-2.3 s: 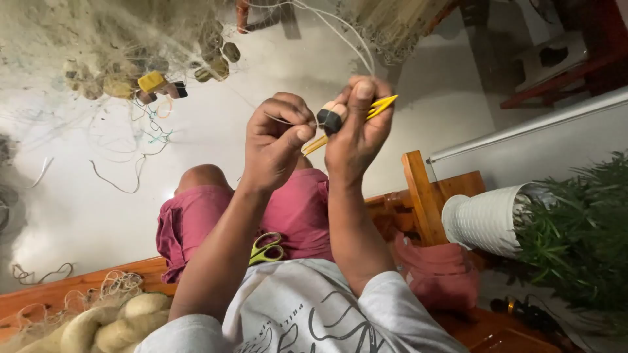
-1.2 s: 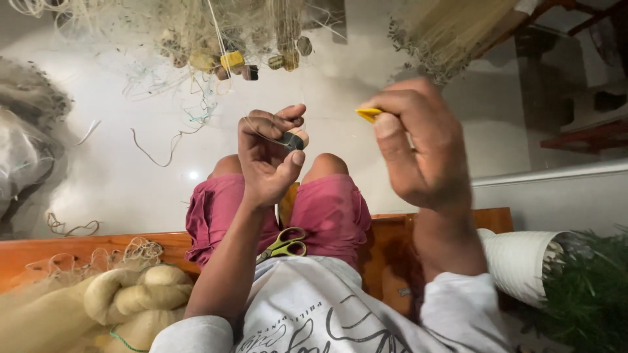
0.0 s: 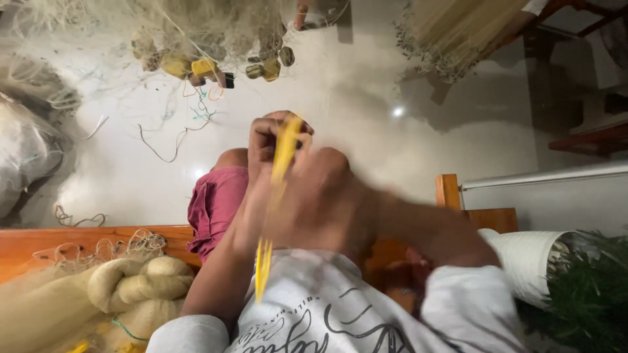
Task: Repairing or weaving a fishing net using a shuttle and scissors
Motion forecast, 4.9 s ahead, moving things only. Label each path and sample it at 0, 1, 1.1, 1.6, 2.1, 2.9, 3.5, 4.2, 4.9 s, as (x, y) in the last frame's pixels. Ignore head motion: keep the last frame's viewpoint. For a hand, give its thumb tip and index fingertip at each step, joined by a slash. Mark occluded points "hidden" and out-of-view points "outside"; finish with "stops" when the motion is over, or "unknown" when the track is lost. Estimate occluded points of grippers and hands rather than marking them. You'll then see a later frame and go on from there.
yellow netting shuttle: (274, 201) (321, 290) (306, 288) (367, 263) (338, 134) (277, 288) (280, 303) (276, 308) (290, 317)
black and beige net float: (302, 141) (281, 139) (280, 138) (277, 143) (276, 156) (279, 156) (276, 151) (269, 164) hidden
left hand: (305, 144)/(281, 133) (295, 133)/(266, 132) (295, 133)/(266, 132) (267, 146)/(261, 128) (273, 173)/(257, 144) (285, 176)/(256, 145) (278, 174)/(252, 139) (275, 179)/(252, 158) (259, 173)/(244, 163)
right hand: (154, 228)/(146, 227) (315, 348)/outside (321, 350)/outside (396, 315)/(383, 303) (307, 137)/(300, 129) (263, 337)/outside (281, 343)/(270, 342) (278, 309)/(260, 305) (303, 334)/(281, 335)

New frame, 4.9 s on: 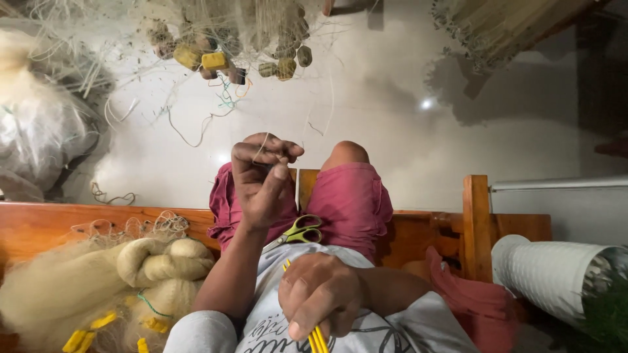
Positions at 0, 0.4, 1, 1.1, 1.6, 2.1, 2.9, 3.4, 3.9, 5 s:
yellow netting shuttle: (306, 316) (389, 300) (371, 175) (342, 208) (329, 250) (307, 126) (255, 106) (518, 150) (366, 225) (303, 148)
black and beige net float: hidden hidden hidden hidden hidden (250, 149) (273, 134) (279, 127) (284, 135) (313, 149)
left hand: (282, 169)/(268, 159) (274, 144)/(259, 143) (273, 144)/(259, 149) (273, 143)/(261, 149) (276, 156)/(256, 154) (233, 132)/(235, 143) (258, 116)/(264, 111) (263, 113)/(267, 113) (274, 127)/(272, 129) (279, 161)/(281, 149)
right hand: (318, 335)/(296, 333) (396, 321)/(399, 307) (355, 183)/(353, 186) (329, 216)/(322, 204) (303, 243)/(289, 232) (304, 132)/(286, 104) (264, 117)/(259, 97) (581, 185)/(598, 141) (362, 239)/(348, 234) (312, 156)/(312, 156)

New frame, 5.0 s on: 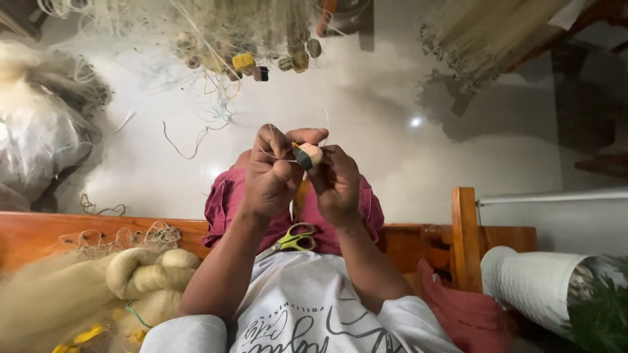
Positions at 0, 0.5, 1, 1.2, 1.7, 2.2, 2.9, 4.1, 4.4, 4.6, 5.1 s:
yellow netting shuttle: (298, 155) (306, 141) (355, 168) (411, 204) (336, 206) (328, 167) (340, 143) (346, 149) (338, 141) (351, 137) (325, 150)
black and beige net float: (308, 156) (316, 157) (319, 161) (312, 158) (303, 152) (304, 145) (310, 141) (304, 139) stops
left hand: (276, 167)/(278, 156) (281, 165)/(293, 154) (332, 195)/(305, 153) (329, 182)/(297, 152) (326, 181)/(288, 142) (320, 177)/(286, 139) (300, 146)/(282, 117) (291, 147)/(290, 132) (297, 149)/(295, 141) (292, 145)/(293, 134) (297, 144)/(290, 119)
right hand: (307, 163)/(307, 163) (327, 178)/(342, 139) (346, 174)/(364, 158) (418, 230)/(441, 215) (329, 196)/(335, 181) (335, 175)/(324, 164) (353, 136)/(345, 125) (359, 151)/(354, 138) (343, 131)/(340, 122) (361, 123)/(358, 117) (326, 157)/(322, 150)

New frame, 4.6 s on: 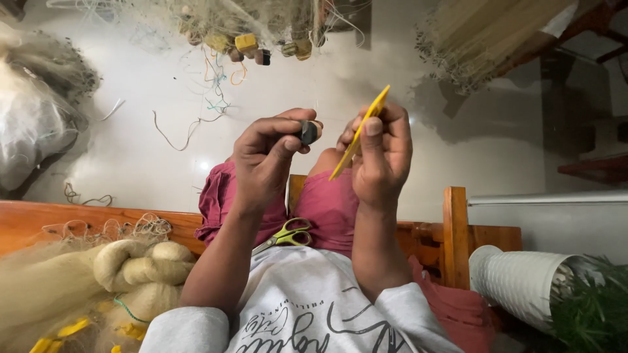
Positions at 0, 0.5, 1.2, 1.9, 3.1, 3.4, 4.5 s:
yellow netting shuttle: (359, 132) (333, 144) (352, 125) (415, 146) (316, 224) (305, 234) (357, 102)
black and beige net float: (310, 131) (312, 130) (310, 127) (295, 123) (285, 135) (286, 139) (287, 132)
left hand: (298, 138)/(299, 127) (304, 137)/(298, 111) (296, 129)/(300, 123) (280, 126)/(277, 121) (268, 135)/(270, 134) (269, 139)/(273, 139) (272, 134)/(274, 131)
right hand: (370, 118)/(366, 112) (334, 151)/(329, 144) (354, 122)/(349, 118) (446, 164)/(458, 137) (300, 221)/(287, 216) (288, 228)/(273, 220) (315, 115)/(309, 102)

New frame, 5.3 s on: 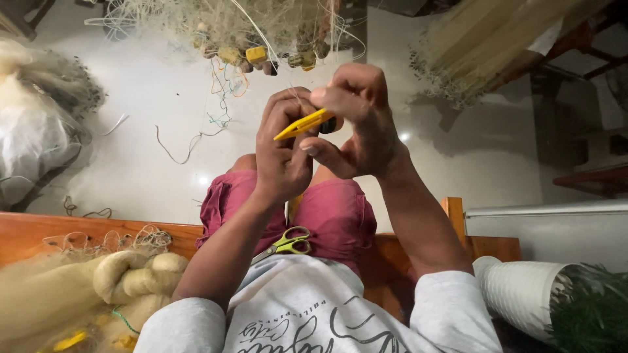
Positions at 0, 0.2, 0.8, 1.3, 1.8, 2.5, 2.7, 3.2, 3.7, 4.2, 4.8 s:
yellow netting shuttle: (316, 119) (327, 109) (350, 102) (322, 123) (358, 176) (329, 192) (328, 196) (364, 187) (357, 145) (352, 146) (337, 119)
black and beige net float: (329, 124) (329, 122) (324, 125) (324, 125) (324, 125) (312, 135) (314, 138) (322, 143) (326, 146) (322, 142) (308, 143)
left hand: (319, 127)/(315, 121) (315, 120)/(312, 119) (308, 122)/(309, 119) (319, 130)/(320, 110) (310, 124)/(315, 128) (298, 135)/(299, 137) (298, 138)/(299, 140) (309, 147)/(312, 147) (297, 126)/(302, 107) (292, 144)/(296, 138) (279, 143)/(282, 140)
right hand: (302, 142)/(316, 98) (308, 135)/(333, 81) (352, 97)/(370, 62) (311, 134)/(307, 110) (361, 170)/(356, 160) (309, 194)/(296, 190) (307, 194)/(296, 191) (346, 170)/(329, 190) (341, 141)/(322, 132) (342, 128)/(323, 146) (347, 118)/(331, 106)

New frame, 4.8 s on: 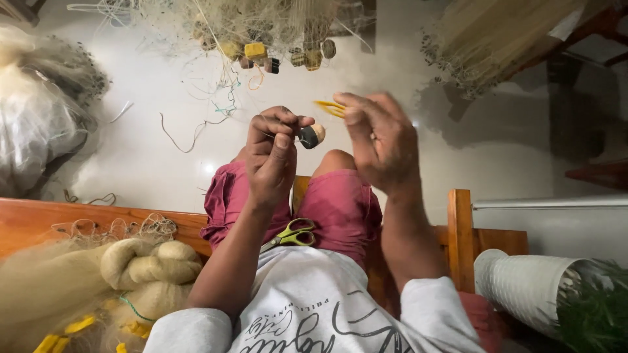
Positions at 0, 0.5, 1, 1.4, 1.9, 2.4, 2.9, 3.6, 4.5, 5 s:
yellow netting shuttle: (341, 111) (363, 101) (327, 107) (270, 135) (310, 110) (278, 132) (263, 250) (410, 110) (312, 115) (327, 129)
black and beige net float: (312, 135) (307, 140) (312, 146) (307, 143) (300, 140) (295, 139) (290, 137) (293, 134) stops
left hand: (283, 135)/(286, 132) (277, 142)/(280, 138) (288, 146)/(291, 145) (293, 163)/(288, 158) (283, 159)/(269, 136) (303, 155)/(287, 155) (299, 152)/(267, 136) (304, 146)/(279, 133) (299, 139)/(281, 141) (300, 140)/(278, 133)
right hand: (352, 110)/(336, 97) (322, 103)/(326, 96) (308, 128)/(305, 109) (272, 138)/(262, 121) (312, 107)/(314, 76) (264, 140)/(268, 146) (254, 269)/(251, 278) (442, 114)/(431, 92) (296, 124)/(291, 118) (314, 132)/(312, 128)

